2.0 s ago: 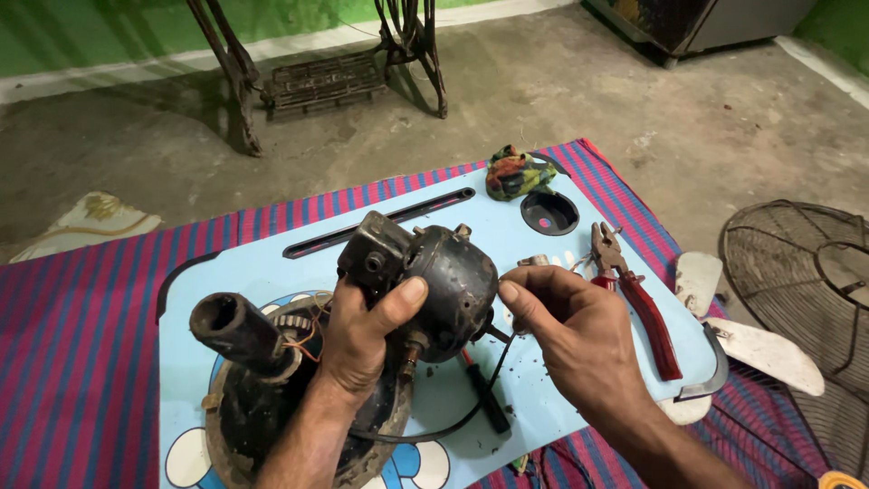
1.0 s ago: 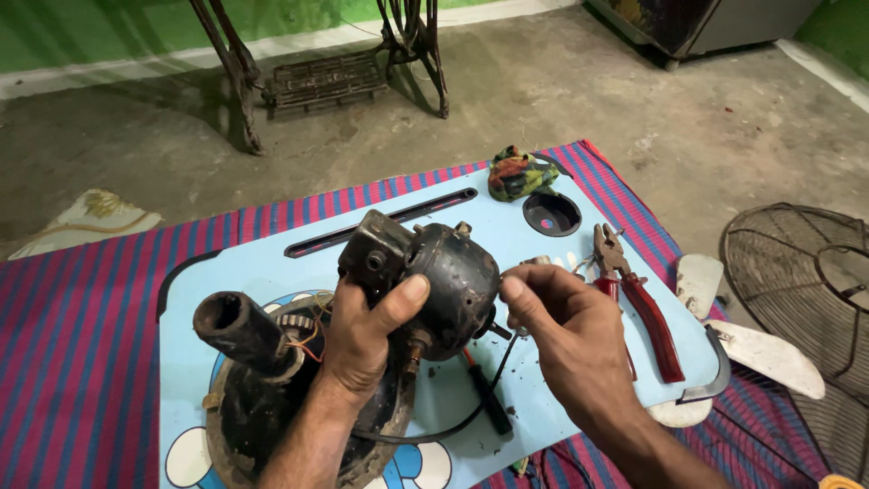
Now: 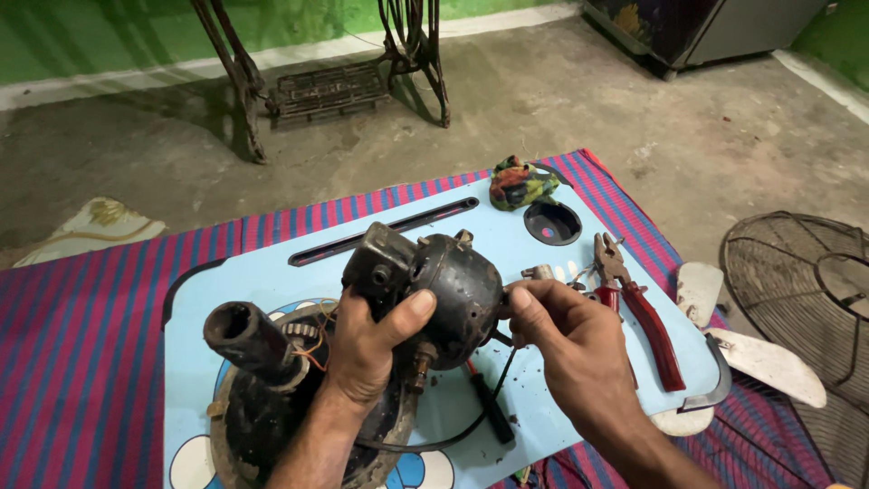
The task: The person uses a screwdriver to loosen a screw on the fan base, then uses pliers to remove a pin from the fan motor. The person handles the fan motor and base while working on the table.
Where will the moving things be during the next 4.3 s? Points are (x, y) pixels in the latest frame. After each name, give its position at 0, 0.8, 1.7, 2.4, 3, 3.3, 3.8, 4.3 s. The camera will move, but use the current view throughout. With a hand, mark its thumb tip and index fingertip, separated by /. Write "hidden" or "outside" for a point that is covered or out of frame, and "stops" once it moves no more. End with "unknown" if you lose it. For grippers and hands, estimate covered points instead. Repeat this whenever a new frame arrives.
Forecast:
left hand: (425, 303)/(431, 267) (422, 303)/(427, 267) (424, 303)/(430, 269) (426, 304)/(431, 268) (459, 307)/(453, 272) (472, 319)/(458, 272) (469, 320)/(440, 263) (454, 311)/(373, 249)
right hand: (515, 298)/(504, 299) (508, 303)/(504, 290) (511, 295)/(499, 299) (509, 300)/(503, 297) (520, 299)/(507, 287) (518, 309)/(506, 297) (517, 316)/(509, 306) (502, 304)/(494, 292)

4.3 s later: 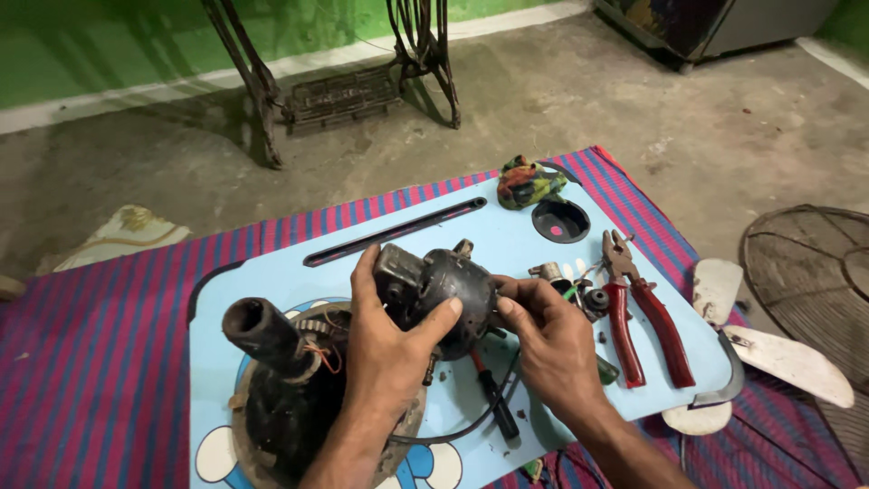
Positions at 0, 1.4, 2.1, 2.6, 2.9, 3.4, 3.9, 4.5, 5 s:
black fan motor: (443, 295) (421, 311) stops
left hand: (454, 307)/(378, 250) (397, 279)/(390, 273) (398, 279)/(392, 275) (394, 287)/(390, 278) (390, 283)/(387, 281) stops
right hand: (503, 301)/(495, 289) (483, 291)/(479, 283) (483, 288)/(483, 295) (482, 292)/(478, 300) (477, 298)/(477, 292) stops

